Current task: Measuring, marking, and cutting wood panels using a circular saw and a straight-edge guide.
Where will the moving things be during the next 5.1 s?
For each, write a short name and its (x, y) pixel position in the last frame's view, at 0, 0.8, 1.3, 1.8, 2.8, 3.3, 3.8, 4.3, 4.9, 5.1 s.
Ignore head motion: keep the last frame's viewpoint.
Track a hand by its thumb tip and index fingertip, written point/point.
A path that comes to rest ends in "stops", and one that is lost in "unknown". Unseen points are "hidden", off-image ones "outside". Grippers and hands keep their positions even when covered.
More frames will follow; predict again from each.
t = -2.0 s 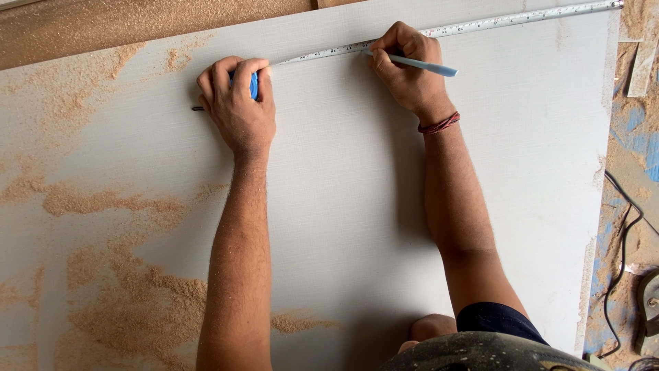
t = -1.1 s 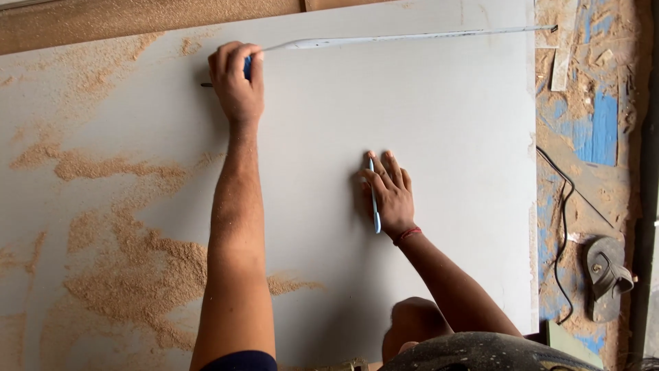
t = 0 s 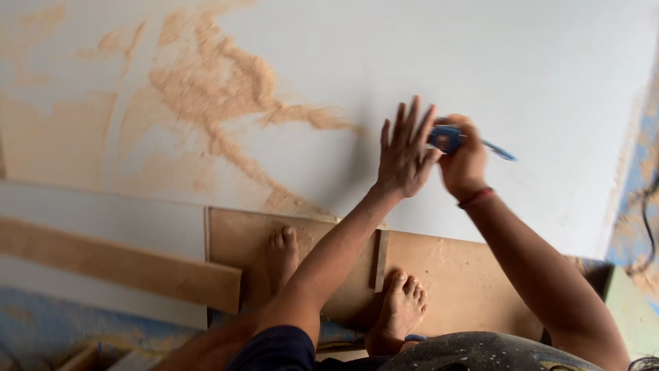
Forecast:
blue tape measure: (445, 138) (439, 282) hidden hidden hidden (545, 251) stops
light blue pen: (488, 145) (450, 266) hidden hidden hidden (516, 232) stops
long wooden straight-edge plank: (108, 263) (108, 263) (109, 295) (112, 276) (187, 181) (257, 131) (394, 56) (432, 49) (414, 36) (409, 39)
left hand: (435, 145)/(424, 103) (211, 293)/(183, 286) (315, 283)/(302, 272) (198, 293)/(174, 309) (189, 210)/(210, 199) (250, 113)/(270, 111) (414, 32)/(408, 49) (446, 30)/(429, 43) (440, 43)/(422, 19) (436, 46)/(419, 21)
right hand: (467, 123)/(453, 119) (428, 271)/(424, 274) unknown

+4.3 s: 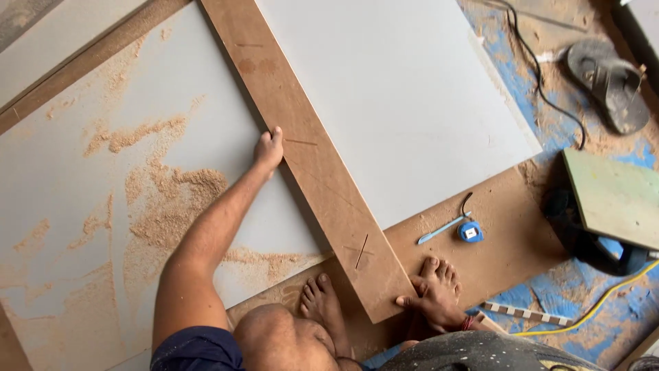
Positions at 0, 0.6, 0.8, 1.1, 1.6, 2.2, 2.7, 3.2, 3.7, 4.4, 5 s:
long wooden straight-edge plank: (293, 124) (275, 121) (275, 123) (275, 120) (275, 119) (283, 128) (282, 125) (284, 126) (283, 126) (276, 119) (269, 105)
left hand: (277, 130)/(277, 140) (276, 146)/(254, 137) (275, 149)/(253, 139) (273, 148)/(252, 137) (273, 147)/(253, 135) (276, 150)/(256, 138) (273, 149)/(252, 137) (274, 148)/(253, 136) (274, 149)/(252, 136) (272, 148)/(249, 136) (294, 106)/(243, 100)
right hand: (399, 304)/(400, 288) (376, 274)/(375, 267) (373, 265)/(376, 266) (373, 261)/(377, 259) (374, 257)/(376, 254) (374, 249)/(377, 247) (372, 250)/(376, 247) (376, 247)/(375, 246) (375, 247)/(375, 249) (364, 246)/(371, 243) (365, 249)/(371, 243)

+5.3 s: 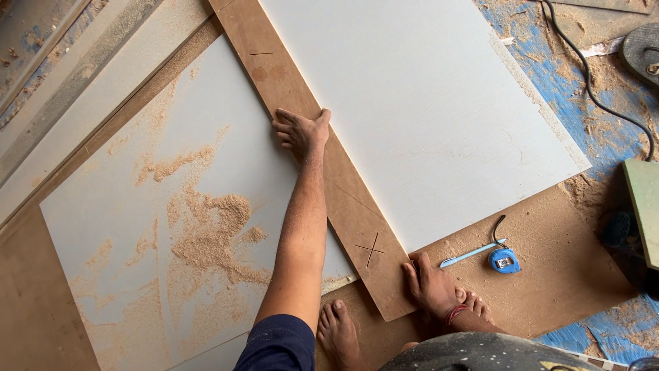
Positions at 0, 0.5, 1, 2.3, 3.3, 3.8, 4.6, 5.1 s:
blue tape measure: (504, 262) (504, 262) (504, 262) (504, 262) (504, 262) (511, 236) (504, 291) (504, 291)
long wooden straight-edge plank: (295, 111) (294, 107) (294, 107) (307, 135) (303, 139) (316, 151) (306, 143) (295, 146)
blue circular saw with green base plate: (640, 222) (640, 222) (640, 222) (640, 222) (640, 222) (640, 222) outside outside
left hand: (327, 114)/(277, 111) (328, 114)/(275, 110) (328, 114)/(276, 111) (316, 126)/(293, 117) (313, 132)/(294, 119) (318, 134)/(300, 122) (312, 136)/(295, 121) (308, 143)/(289, 130)
right hand: (406, 265)/(413, 258) (405, 267)/(412, 259) (406, 268)/(412, 259) (410, 270)/(417, 263) (423, 263)/(429, 257) (488, 238)/(496, 225) outside outside

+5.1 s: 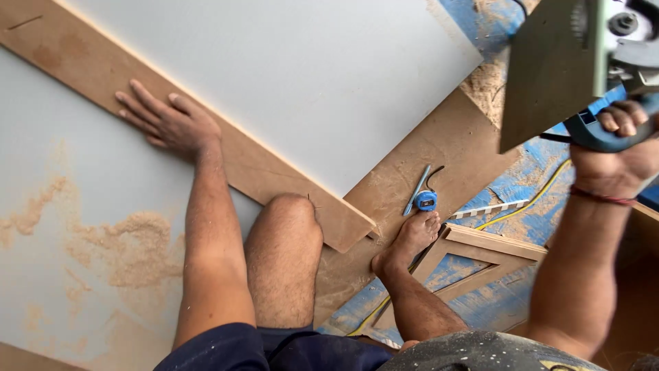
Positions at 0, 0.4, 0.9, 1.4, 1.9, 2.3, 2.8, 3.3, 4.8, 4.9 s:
long wooden straight-edge plank: (149, 108) (139, 124) (146, 119) (144, 120) (144, 118) (140, 116) (137, 90) (140, 81) (108, 23) (108, 24)
blue circular saw with green base plate: (582, 72) (496, 139) (388, 207) (386, 202) (384, 197) (381, 196) (392, 205) (388, 202) (363, 153) (358, 151)
left hand: (167, 98)/(126, 86) (157, 111)/(115, 100) (160, 114)/(121, 99) (159, 114)/(119, 98) (160, 110)/(120, 95) (159, 107)/(117, 92) (175, 93)/(129, 75) (183, 88)/(137, 71) (198, 70)/(153, 51) (198, 70)/(153, 52)
right hand: (645, 116)/(636, 131) (569, 217)/(530, 211) (411, 261)/(412, 248) (408, 251)/(409, 239) (410, 248)/(409, 239) (406, 245)/(412, 244) (410, 250)/(407, 243) (403, 248)/(406, 244) (359, 191)/(361, 194) (356, 187)/(358, 191)

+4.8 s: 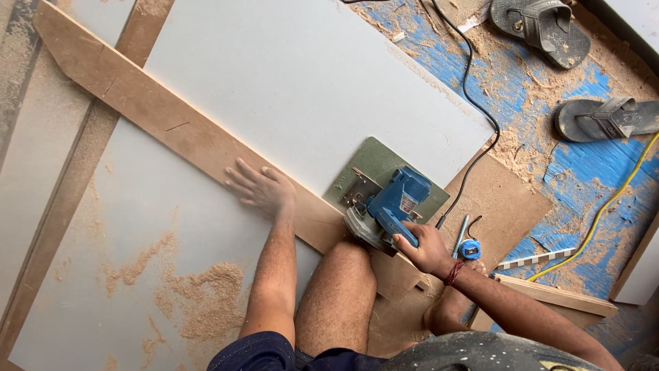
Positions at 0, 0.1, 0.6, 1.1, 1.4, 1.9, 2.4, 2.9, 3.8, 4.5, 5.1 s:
long wooden straight-edge plank: (211, 149) (211, 150) (221, 161) (228, 160) (228, 159) (230, 164) (228, 165) (239, 168) (239, 164) (252, 170) (253, 171)
blue circular saw with green base plate: (386, 198) (381, 197) (351, 188) (323, 180) (304, 172) (275, 156) (251, 141) (236, 131) (186, 103) (100, 59) (107, 48)
left hand: (263, 167)/(235, 161) (263, 167)/(235, 161) (265, 170)/(237, 163) (272, 177)/(246, 167) (273, 178)/(249, 169) (298, 176)/(254, 174) (282, 180)/(253, 176) (289, 187)/(262, 179) (295, 186)/(268, 179) (300, 194)/(276, 188) (300, 192)/(276, 186)
right hand: (396, 236)/(400, 242) (392, 233)/(397, 239) (366, 216)/(374, 222) (346, 198)/(355, 204) (332, 186)/(344, 199) (308, 168)/(321, 179) (283, 150)/(299, 166) (266, 135)/(282, 145) (225, 107)/(248, 122) (195, 93)/(223, 112) (164, 65)/(192, 81)

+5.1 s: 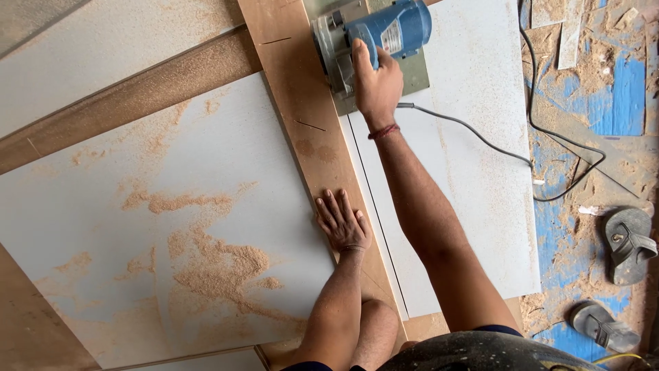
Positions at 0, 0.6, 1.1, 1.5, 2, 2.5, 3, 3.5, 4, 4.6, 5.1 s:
long wooden straight-edge plank: (323, 155) (336, 179) (439, 247) (433, 232) (430, 229) (450, 231) (437, 280) outside stops
blue circular saw with green base plate: (371, 43) (473, 170) (621, 345) (630, 349) (591, 343) outside stops
white laminated panel piece: (448, 149) (448, 149) (448, 149) (448, 149) (448, 149) (448, 149) (472, 126) (497, 167) (599, 274) (543, 247) (374, 171)
left hand: (357, 211)/(340, 190) (362, 203)/(345, 180) (368, 155)/(347, 130) (356, 127)/(341, 100) (354, 113)/(342, 87) (369, 110)/(354, 85) (373, 136)/(358, 113) (387, 161)/(374, 130) (465, 189)/(446, 152) (463, 237)/(470, 176) (338, 230)/(340, 215)
right hand: (359, 42)/(358, 61) (462, 166)/(458, 158) (639, 352)/(623, 339) outside (570, 364)/(569, 354) (531, 345)/(525, 341) (550, 248)/(551, 248) (630, 266)/(627, 259) outside outside (387, 333)/(373, 324)

